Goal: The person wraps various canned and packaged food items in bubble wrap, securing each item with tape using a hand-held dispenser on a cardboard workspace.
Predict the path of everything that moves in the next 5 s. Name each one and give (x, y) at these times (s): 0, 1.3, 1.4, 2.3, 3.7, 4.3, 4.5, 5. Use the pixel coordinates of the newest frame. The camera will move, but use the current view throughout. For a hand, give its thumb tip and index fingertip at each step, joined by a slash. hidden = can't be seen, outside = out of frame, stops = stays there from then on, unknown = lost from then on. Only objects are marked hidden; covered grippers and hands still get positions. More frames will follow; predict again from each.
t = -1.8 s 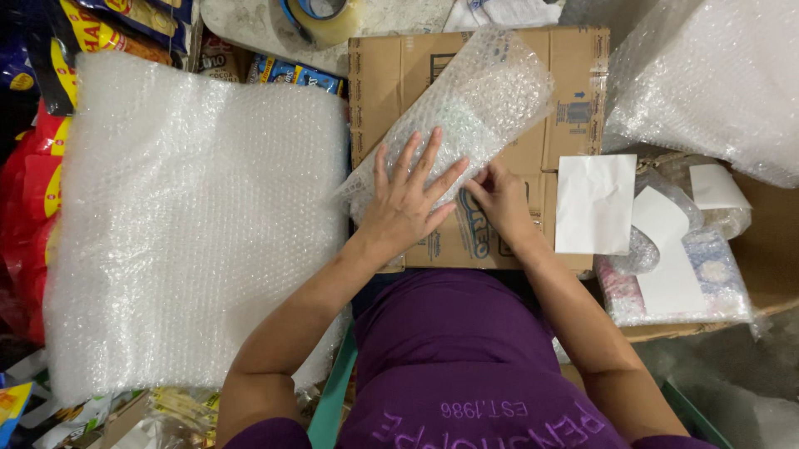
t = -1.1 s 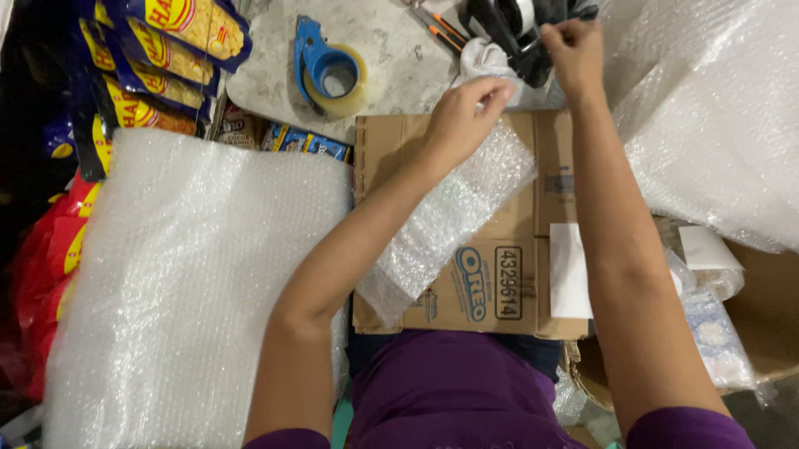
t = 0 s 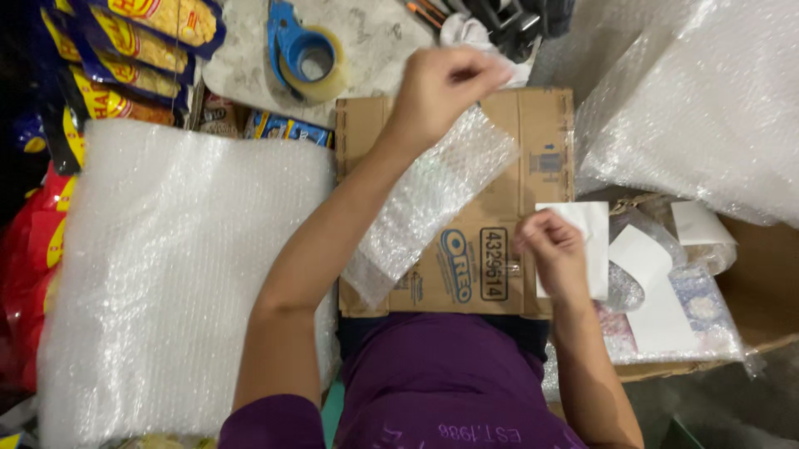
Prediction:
bubble-wrapped can bundle: (427, 200) (435, 191) (441, 181) (407, 188) (420, 222) (400, 202) (401, 202) (387, 205)
blue hand-held tape dispenser: (306, 56) (306, 56) (306, 56) (306, 56) (306, 56) (287, 57) (297, 48) (347, 160)
left hand: (500, 75)/(498, 72) (396, 248)/(364, 179) (398, 266)/(356, 181) (394, 232)/(390, 203) (407, 260)/(409, 242) (389, 248)/(385, 235) (390, 245)/(383, 232) (367, 234)/(327, 175)
right hand: (527, 227)/(527, 230) (434, 274)/(449, 218) (431, 264)/(454, 204) (413, 234)/(416, 203) (418, 194)/(403, 188) (280, 109)/(295, 71) (293, 96)/(310, 77) (461, 177)/(433, 192)

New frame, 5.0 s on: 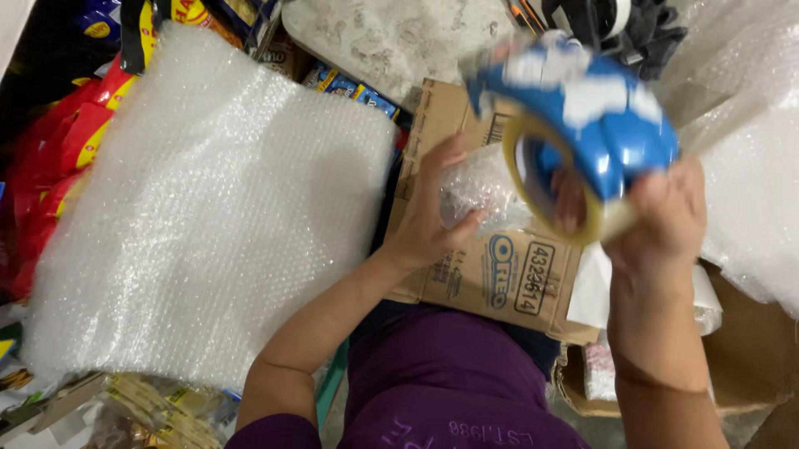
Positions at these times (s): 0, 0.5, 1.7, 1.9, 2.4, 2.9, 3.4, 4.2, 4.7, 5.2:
bubble-wrapped can bundle: (484, 190) (505, 194) (454, 177) (466, 189) (495, 228) (492, 217) (489, 195) (482, 210) (496, 205) (506, 216)
blue hand-held tape dispenser: (577, 137) (550, 312) (604, 306) (604, 306) (604, 306) (604, 306) (604, 306) (604, 306) (604, 306) (571, 260)
left hand: (474, 214)/(457, 144) (479, 204)/(506, 180) (435, 197)/(415, 153) (441, 237)/(424, 168) (486, 266)/(469, 200) (487, 269)/(498, 232) (488, 216)/(480, 134) (473, 190)/(482, 194) (492, 237)/(494, 208) (508, 259)/(510, 242)
right hand: (655, 185)/(588, 191) (570, 352)/(557, 331) (478, 216)/(488, 186) (466, 236)/(491, 196) (483, 273)/(536, 214) (505, 254)/(508, 234) (507, 223)/(514, 147) (499, 199)/(500, 198) (520, 210)/(506, 200) (520, 291)/(550, 270)

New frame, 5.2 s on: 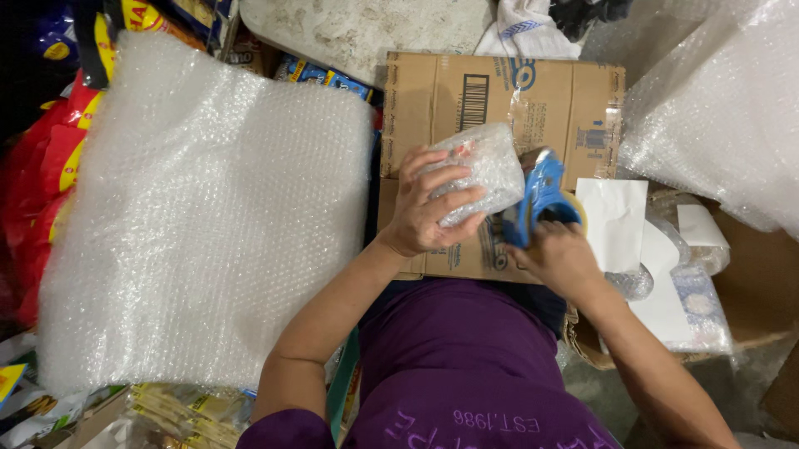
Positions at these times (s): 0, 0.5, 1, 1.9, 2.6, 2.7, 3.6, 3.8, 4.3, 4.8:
bubble-wrapped can bundle: (474, 172) (459, 180) (446, 146) (461, 162) (447, 125) (445, 131) (463, 160) stops
blue hand-held tape dispenser: (544, 206) (551, 224) (517, 267) outside (449, 8) stops
white paper slip: (612, 223) (612, 223) (612, 223) (612, 223) (612, 223) (612, 223) (630, 189) (473, 174) (448, 183) (453, 183)
left hand: (483, 216)/(481, 197) (494, 230)/(472, 205) (442, 173)/(453, 144) (458, 201)/(457, 145) (448, 142)/(442, 71) (459, 139)/(441, 67) (421, 171)/(386, 140) (425, 161)/(404, 126) (452, 182)/(416, 118) (455, 186)/(413, 119)
right hand: (506, 250)/(533, 225) (612, 255)/(568, 261) (557, 301)/(536, 294) (437, 29)/outside (440, 171)/(454, 132) (440, 195)/(455, 157) (607, 153)/(617, 147) (494, 171)/(486, 162) (461, 172)/(450, 134) (441, 110)/(441, 109)

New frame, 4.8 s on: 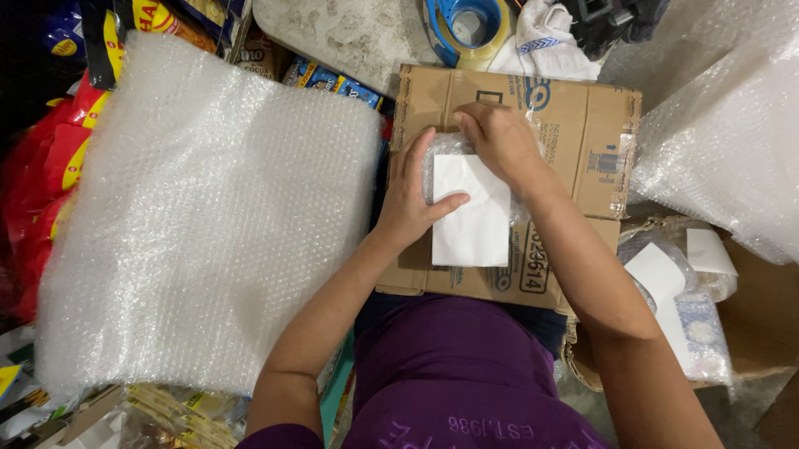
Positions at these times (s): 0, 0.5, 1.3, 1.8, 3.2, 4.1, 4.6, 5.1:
bubble-wrapped can bundle: (481, 172) (489, 178) (493, 175) (489, 180) (489, 93) (505, 101) (504, 88) (505, 109)
white paper slip: (471, 211) (488, 215) (494, 206) (486, 217) (511, 56) (510, 94) (508, 82) (513, 107)
left hand: (467, 202)/(430, 132) (470, 205)/(437, 134) (471, 203)/(440, 136) (468, 205)/(439, 140) (477, 101)/(459, 44) (483, 129)/(471, 62) (501, 97)/(462, 65) (494, 123)/(461, 79)
right hand: (458, 124)/(458, 122) (544, 73)/(554, 58) (648, 37)/(650, 31) (479, 168)/(488, 157) (670, 11)/(664, 19) (513, 131)/(523, 131) (499, 117)/(507, 117) (497, 142)/(504, 151)

